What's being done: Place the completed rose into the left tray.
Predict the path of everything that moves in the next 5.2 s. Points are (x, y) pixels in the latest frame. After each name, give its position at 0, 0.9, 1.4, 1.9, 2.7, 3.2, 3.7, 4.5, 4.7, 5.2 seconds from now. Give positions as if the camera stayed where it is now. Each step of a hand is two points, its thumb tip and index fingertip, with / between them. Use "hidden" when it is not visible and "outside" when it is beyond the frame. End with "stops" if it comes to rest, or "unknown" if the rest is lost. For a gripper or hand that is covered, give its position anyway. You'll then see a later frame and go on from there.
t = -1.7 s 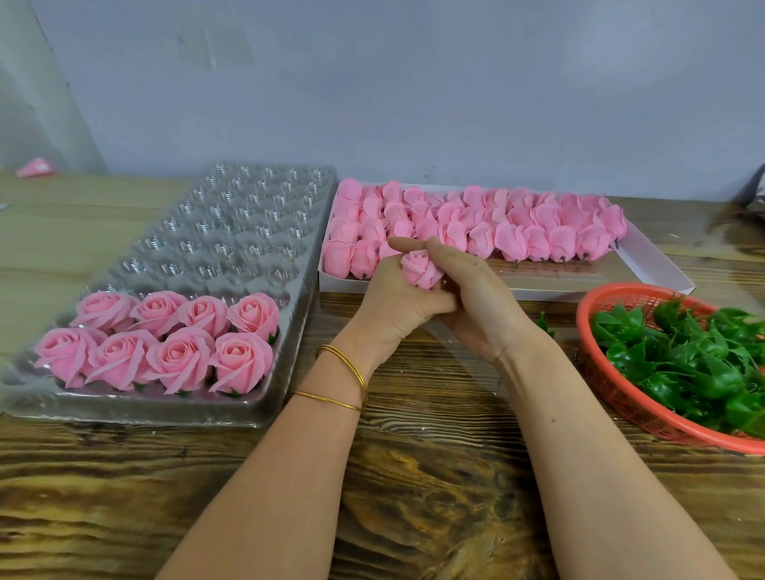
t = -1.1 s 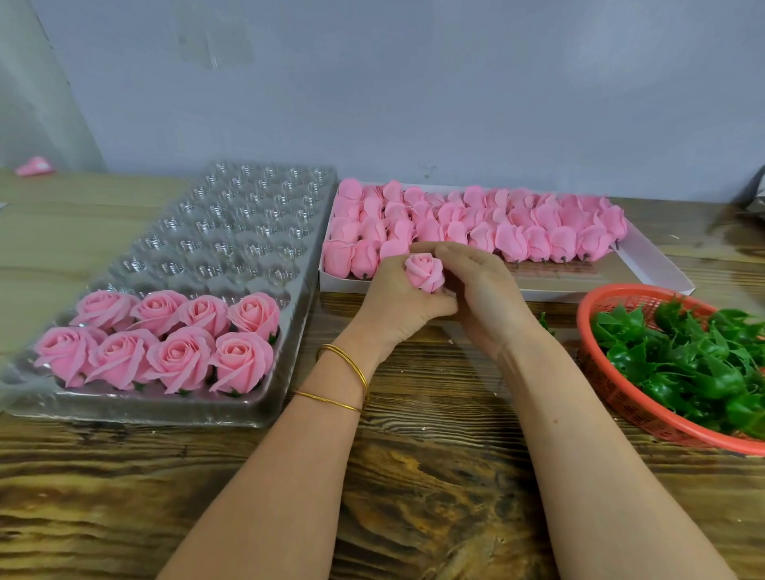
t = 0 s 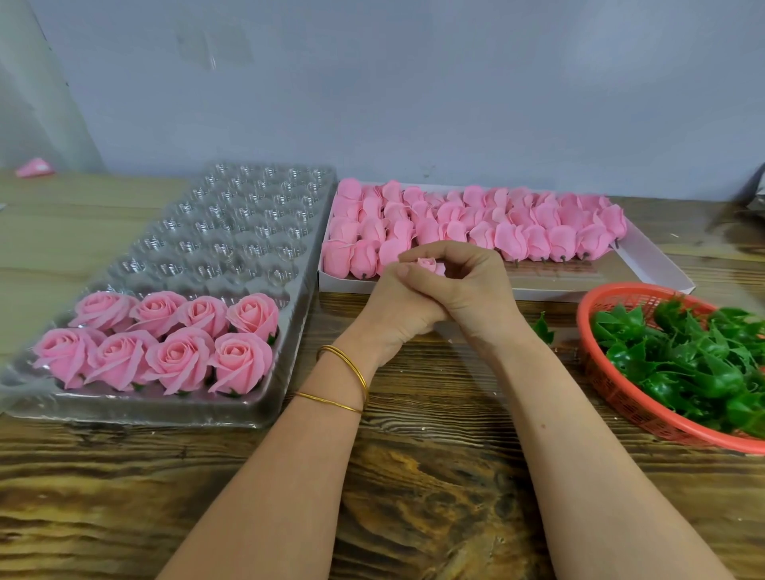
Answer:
pink rose with open petals: (429, 269) (436, 282) (435, 282) (427, 279) (423, 270) (417, 271) (416, 268) (413, 266) (414, 267) (407, 263)
left hand: (457, 313)/(460, 286) (462, 325)/(461, 302) (457, 329)/(452, 311) (458, 306)/(457, 284) (429, 275)/(437, 293) (439, 287)/(439, 288) (434, 281)/(445, 288) (446, 292)/(447, 278) (445, 296)/(455, 281) (438, 290)/(438, 279)
right hand: (398, 269)/(403, 256) (440, 248)/(419, 256) (429, 234)/(395, 267) (419, 248)/(412, 251) (394, 276)/(397, 250) (404, 260)/(394, 250) (389, 288)/(395, 251) (415, 281)/(398, 249) (423, 261)/(404, 248) (429, 263)/(404, 245)

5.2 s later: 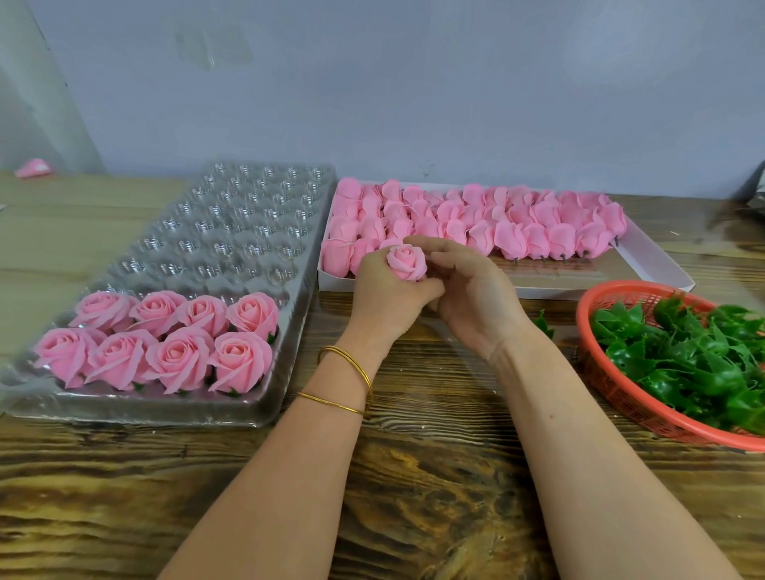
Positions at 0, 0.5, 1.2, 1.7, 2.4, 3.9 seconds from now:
pink rose with open petals: (406, 262) (383, 248) (398, 254) (410, 261) (411, 251) (405, 259)
left hand: (438, 289)/(437, 278) (421, 264)/(406, 254) (452, 264)/(423, 268) (449, 277)/(431, 259) (457, 256)/(421, 207) (408, 247)/(407, 251)
right hand: (429, 262)/(403, 243) (425, 258)/(397, 253) (406, 290)/(379, 264) (409, 303)/(387, 258) (412, 290)/(396, 258) (410, 283)/(417, 247)

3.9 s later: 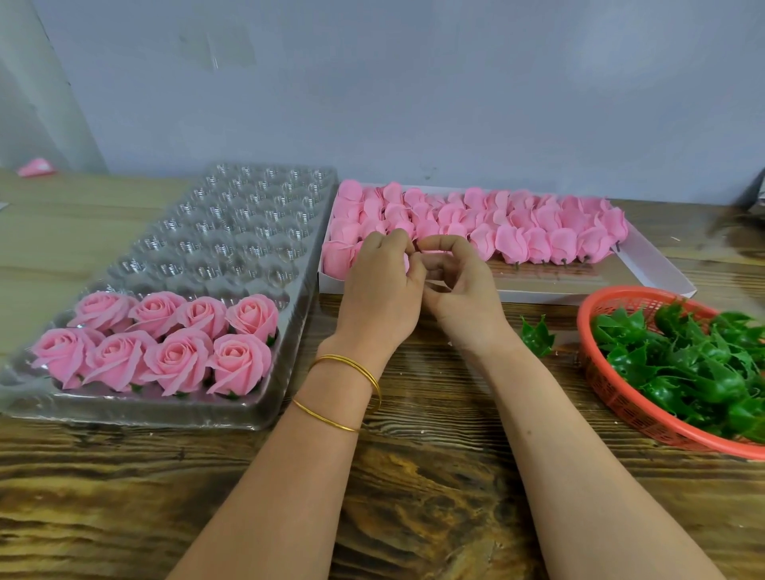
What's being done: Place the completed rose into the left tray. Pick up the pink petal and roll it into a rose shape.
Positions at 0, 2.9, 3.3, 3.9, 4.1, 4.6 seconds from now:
pink rose with open petals: (405, 262) hidden hidden hidden (55, 309) (55, 309)

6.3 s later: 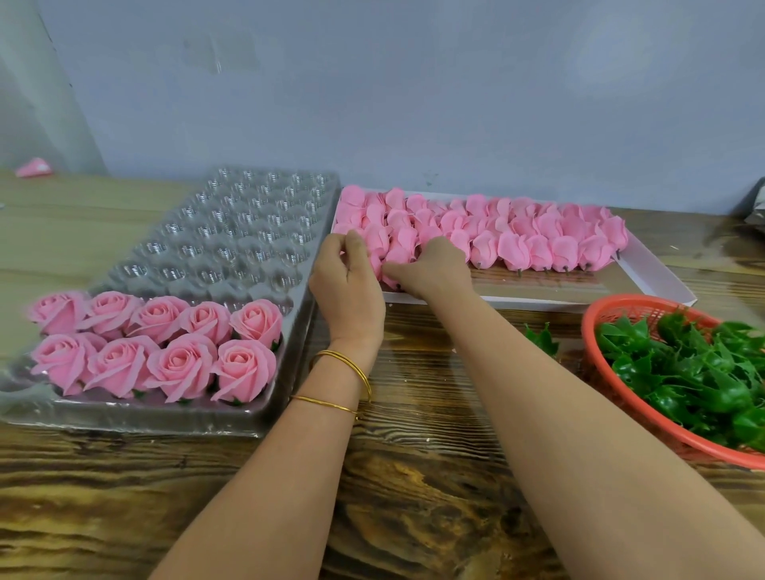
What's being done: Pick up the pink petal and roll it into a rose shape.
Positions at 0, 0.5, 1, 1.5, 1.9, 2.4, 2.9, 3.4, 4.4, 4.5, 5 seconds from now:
pink rolled rose bud: (397, 263) (424, 250) (412, 252) (404, 263) (402, 261) (409, 273) (396, 258) (400, 256) (393, 261) (390, 261) (400, 260)
left hand: (347, 233)/(361, 261) (366, 235)/(378, 258) (444, 261)/(432, 252) (451, 281)/(442, 266) (430, 262)/(428, 262) (436, 275)/(432, 269) (432, 251)/(421, 263) (444, 249)/(448, 258) (442, 257)/(440, 263) (437, 253)/(435, 263) (450, 254)/(442, 265)
right hand: (387, 270)/(412, 269) (416, 259)/(434, 282) (411, 273)/(421, 289) (409, 287)/(395, 262) (420, 288)/(428, 257) (416, 258)/(424, 258) (420, 297)/(412, 270) (391, 302)/(402, 273) (395, 297)/(390, 276) (394, 297)/(389, 281) (395, 299)/(396, 270)

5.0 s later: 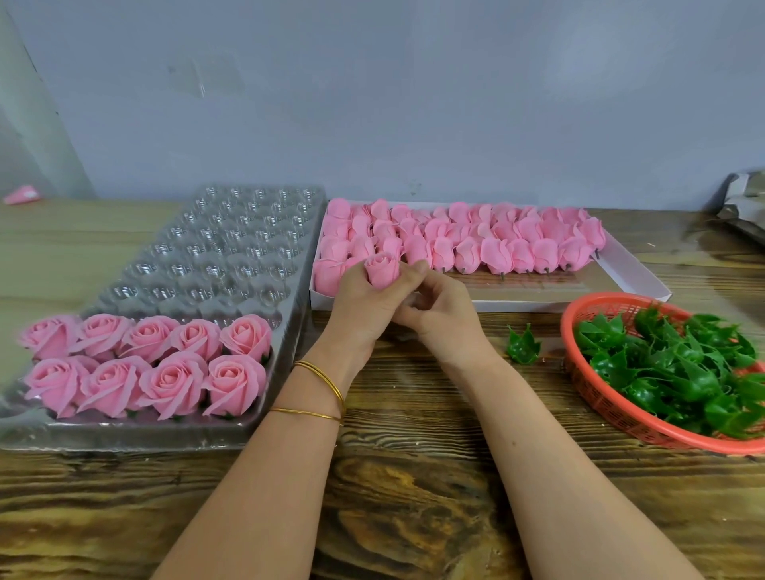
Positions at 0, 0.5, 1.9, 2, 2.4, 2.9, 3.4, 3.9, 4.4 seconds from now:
left hand: (430, 262)/(424, 272) (422, 258)/(414, 281) (415, 250)/(413, 266) (417, 251)/(418, 268) (425, 260)/(428, 273) (420, 251)/(424, 275) (428, 261)/(429, 275) (423, 256)/(429, 274) (415, 244)/(414, 288)
right hand: (381, 307)/(380, 280) (412, 261)/(409, 265) (385, 327)/(387, 288) (384, 321)/(391, 286) (386, 312)/(382, 293) (384, 318)/(391, 288) (389, 312)/(378, 275) (387, 314)/(387, 285) (386, 317)/(384, 289)

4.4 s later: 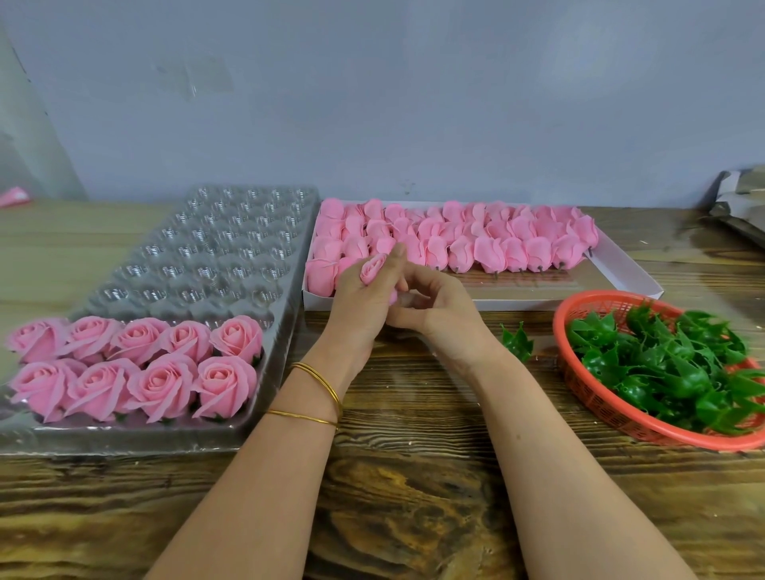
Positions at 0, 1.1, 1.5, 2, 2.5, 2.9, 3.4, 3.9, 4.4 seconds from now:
pink rolled rose bud: (374, 269) (378, 272) (378, 273) (384, 285) (389, 284) (378, 273) stops
left hand: (407, 244)/(406, 288) (421, 254)/(422, 276) (408, 252)/(405, 279) (421, 265)/(427, 283) (425, 266)/(435, 263) (412, 248)/(425, 269) (413, 248)/(414, 274) (413, 257)/(405, 290) (422, 256)/(419, 276)
right hand: (378, 317)/(377, 289) (382, 307)/(375, 271) (403, 286)/(392, 278) (383, 277)/(388, 275) (382, 282)/(393, 269) (416, 264)/(397, 265) (376, 319)/(382, 285) (377, 310)/(368, 283) (378, 314)/(373, 274)

